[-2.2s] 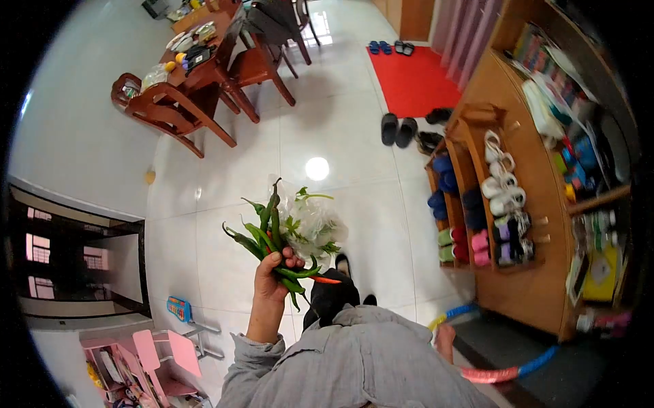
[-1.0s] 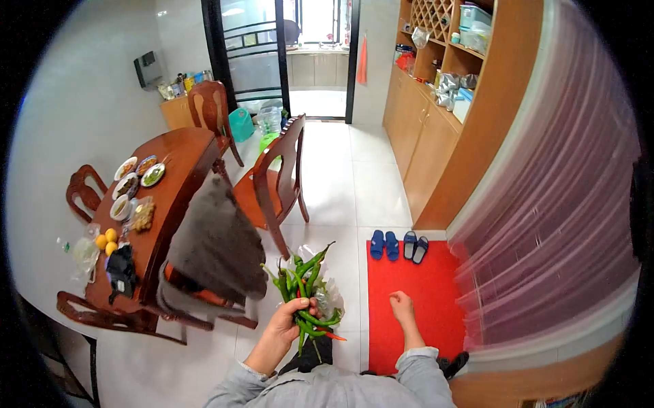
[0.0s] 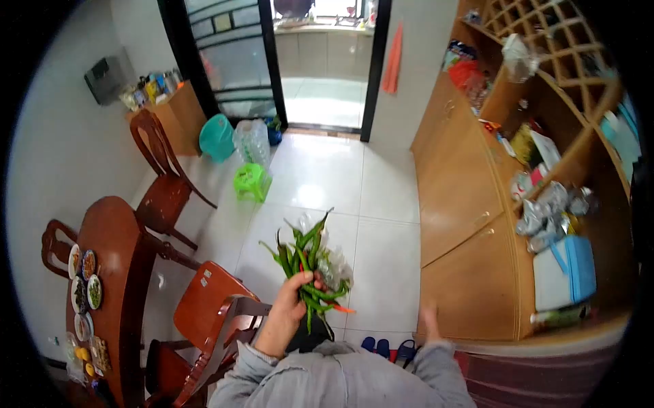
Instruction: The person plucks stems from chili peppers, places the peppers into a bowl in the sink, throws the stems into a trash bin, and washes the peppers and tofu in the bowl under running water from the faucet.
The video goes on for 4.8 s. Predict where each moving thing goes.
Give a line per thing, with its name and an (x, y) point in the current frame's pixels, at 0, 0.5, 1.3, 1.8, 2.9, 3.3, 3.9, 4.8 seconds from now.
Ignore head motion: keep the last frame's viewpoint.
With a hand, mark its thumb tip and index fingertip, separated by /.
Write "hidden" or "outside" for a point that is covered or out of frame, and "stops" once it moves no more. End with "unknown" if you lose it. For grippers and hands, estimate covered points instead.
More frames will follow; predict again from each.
bunch of green and red chili peppers: (305, 267) (311, 108) (311, 52) (319, 32) (318, 13) (316, 10) (308, 4) (290, 8)
clear plastic bag of greens: (332, 263) (325, 115) (318, 61) (323, 38) (322, 17) (321, 16) (311, 10) (292, 12)
left hand: (307, 273)/(314, 276) (313, 108)/(316, 111) (313, 52)/(314, 54) (322, 32)/(321, 33) (319, 13)/(320, 14) (317, 10)/(317, 11) (310, 5)/(308, 5) (292, 8)/(289, 7)
right hand: (422, 302)/(421, 302) (409, 235)/(409, 239) (320, 48)/(320, 52) (325, 29)/(326, 30) (325, 13)/(325, 13) (323, 10)/(323, 9) (320, 8)/(319, 9) (297, 9)/(297, 10)

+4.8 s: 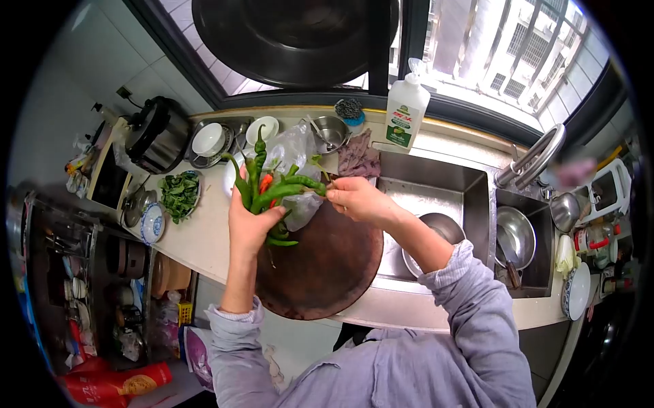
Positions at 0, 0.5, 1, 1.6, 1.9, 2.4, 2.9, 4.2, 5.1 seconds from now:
bunch of green and red chili peppers: (264, 194) (334, 244) (359, 277) (441, 261) (441, 255) (442, 250) (447, 250) (430, 246) (446, 252)
clear plastic bag of greens: (294, 173) (322, 209) stops
handful of chili stems and scraps: hidden hidden (437, 234) (481, 248) (489, 249) (487, 244) (475, 254) (459, 272) (472, 297)
left hand: (283, 209)/(252, 167) (349, 259)/(326, 220) (378, 290)/(348, 250) (444, 270)/(445, 254) (451, 264)/(446, 250) (452, 262)/(446, 247) (449, 261)/(443, 246) (441, 240)/(434, 238) (454, 253)/(452, 250)
right hand: (328, 195)/(326, 200) (391, 247)/(395, 250) (435, 241)/(429, 238) (475, 253)/(474, 252) (485, 254)/(482, 249) (479, 252)/(473, 246) (476, 260)/(474, 259) (453, 275)/(448, 280) (467, 294)/(465, 291)

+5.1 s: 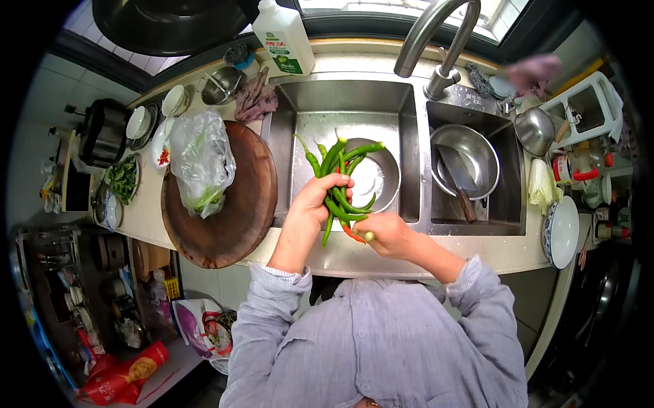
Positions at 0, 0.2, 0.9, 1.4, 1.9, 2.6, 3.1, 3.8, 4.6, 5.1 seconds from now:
bunch of green and red chili peppers: (335, 178) (333, 179) (346, 180) (346, 177) (350, 174) (355, 183) (345, 194) (349, 191) (342, 189) (352, 196)
handful of chili stems and scraps: (369, 236) (390, 191) (379, 162) (372, 145) (391, 150) (394, 143) (390, 156) (383, 170) (381, 182) (380, 190)
left hand: (345, 179)/(346, 176) (348, 188)/(345, 176) (347, 193)/(338, 177) (332, 188)/(332, 178) (343, 190)/(340, 170) (349, 199)/(349, 175) (349, 212)/(350, 186) (353, 209)/(361, 183) (336, 189)/(356, 182) (347, 196)/(364, 188)
right hand: (361, 231)/(356, 227) (378, 200)/(372, 195) (357, 156)/(364, 157) (359, 151)/(361, 152) (377, 146)/(377, 151) (378, 144)/(376, 147) (381, 166)/(375, 169) (371, 180)/(367, 179) (368, 175)/(366, 182) (375, 191)/(376, 188)

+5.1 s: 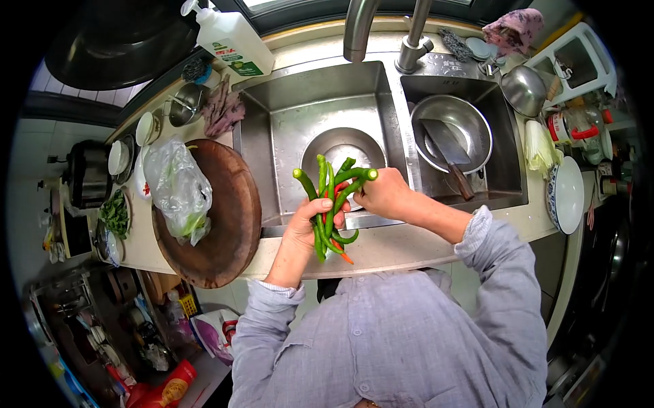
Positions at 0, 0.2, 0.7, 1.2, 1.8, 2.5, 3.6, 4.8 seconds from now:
bunch of green and red chili peppers: (331, 199) (325, 194) (319, 187) (321, 176) (321, 173) (329, 181) (334, 180) (347, 165)
handful of chili stems and scraps: (360, 187) (360, 190) (370, 184) (372, 161) (362, 160) (357, 175) (367, 166) (370, 218)
left hand: (325, 201)/(343, 187) (314, 194)/(337, 183) (319, 194)/(325, 171) (330, 180)/(327, 160) (330, 178)/(330, 160) (335, 174)/(336, 167) (322, 161)/(323, 159) (357, 216)/(353, 210)
right hand: (356, 188)/(356, 184) (352, 175)/(345, 182) (348, 188)/(342, 187) (349, 163)/(352, 168) (344, 163)/(355, 165) (345, 167)/(350, 166) (348, 171)/(348, 172) (372, 216)/(363, 209)

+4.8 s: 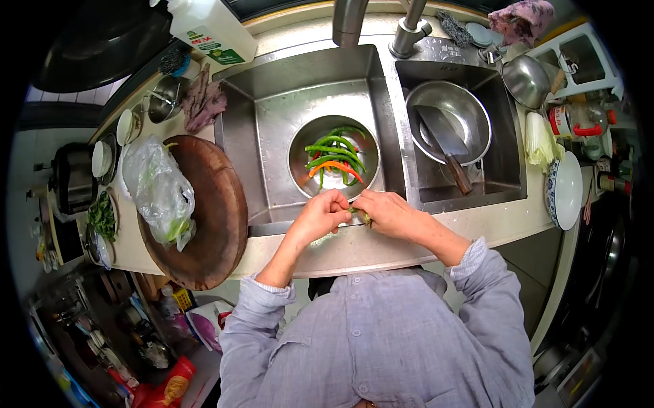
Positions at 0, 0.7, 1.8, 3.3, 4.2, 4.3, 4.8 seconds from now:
handful of chili stems and scraps: (363, 215) (389, 170) (397, 172) hidden (387, 168) (387, 168) (362, 176)
single green chili pepper: (347, 210) (347, 185) (330, 173) hidden hidden hidden hidden
left hand: (349, 213)/(345, 208) (352, 166)/(356, 163) (339, 146)/(338, 140) (338, 182)/(340, 183) (338, 170)/(340, 165) (338, 169)/(339, 165) (343, 175)/(342, 170)
right hand: (365, 213)/(355, 206) (370, 171)/(365, 173) (383, 168)/(378, 170) (352, 189)/(351, 181) (375, 161)/(371, 162) (375, 161)/(371, 162) (356, 177)/(356, 166)

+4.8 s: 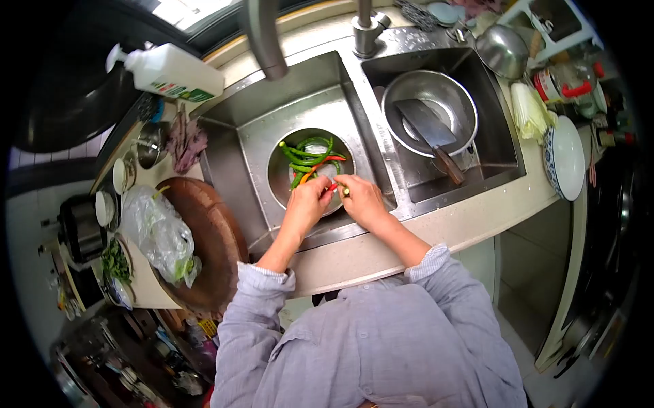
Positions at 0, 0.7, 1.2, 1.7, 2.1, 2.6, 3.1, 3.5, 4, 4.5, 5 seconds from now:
handful of chili stems and scraps: (344, 191) (336, 209) (263, 349) (268, 393) (260, 377) (263, 354) stops
left hand: (329, 191)/(326, 186) (292, 198)/(290, 190) (259, 341)/(257, 334) (281, 400)/(280, 396) (274, 388)/(275, 384) (262, 368)/(259, 369) (260, 358)/(257, 358) (271, 349)/(267, 349) (265, 356)/(261, 356) (268, 347)/(262, 347) (267, 350)/(262, 350)
right hand: (341, 190)/(339, 180) (321, 192)/(322, 196) (259, 347)/(261, 349) (266, 395)/(267, 394) (260, 380)/(261, 377) (265, 357)/(264, 353) (261, 353)/(254, 351) (266, 351)/(260, 351) (257, 350)/(252, 350) (257, 348)/(255, 347) (254, 353)/(254, 352)

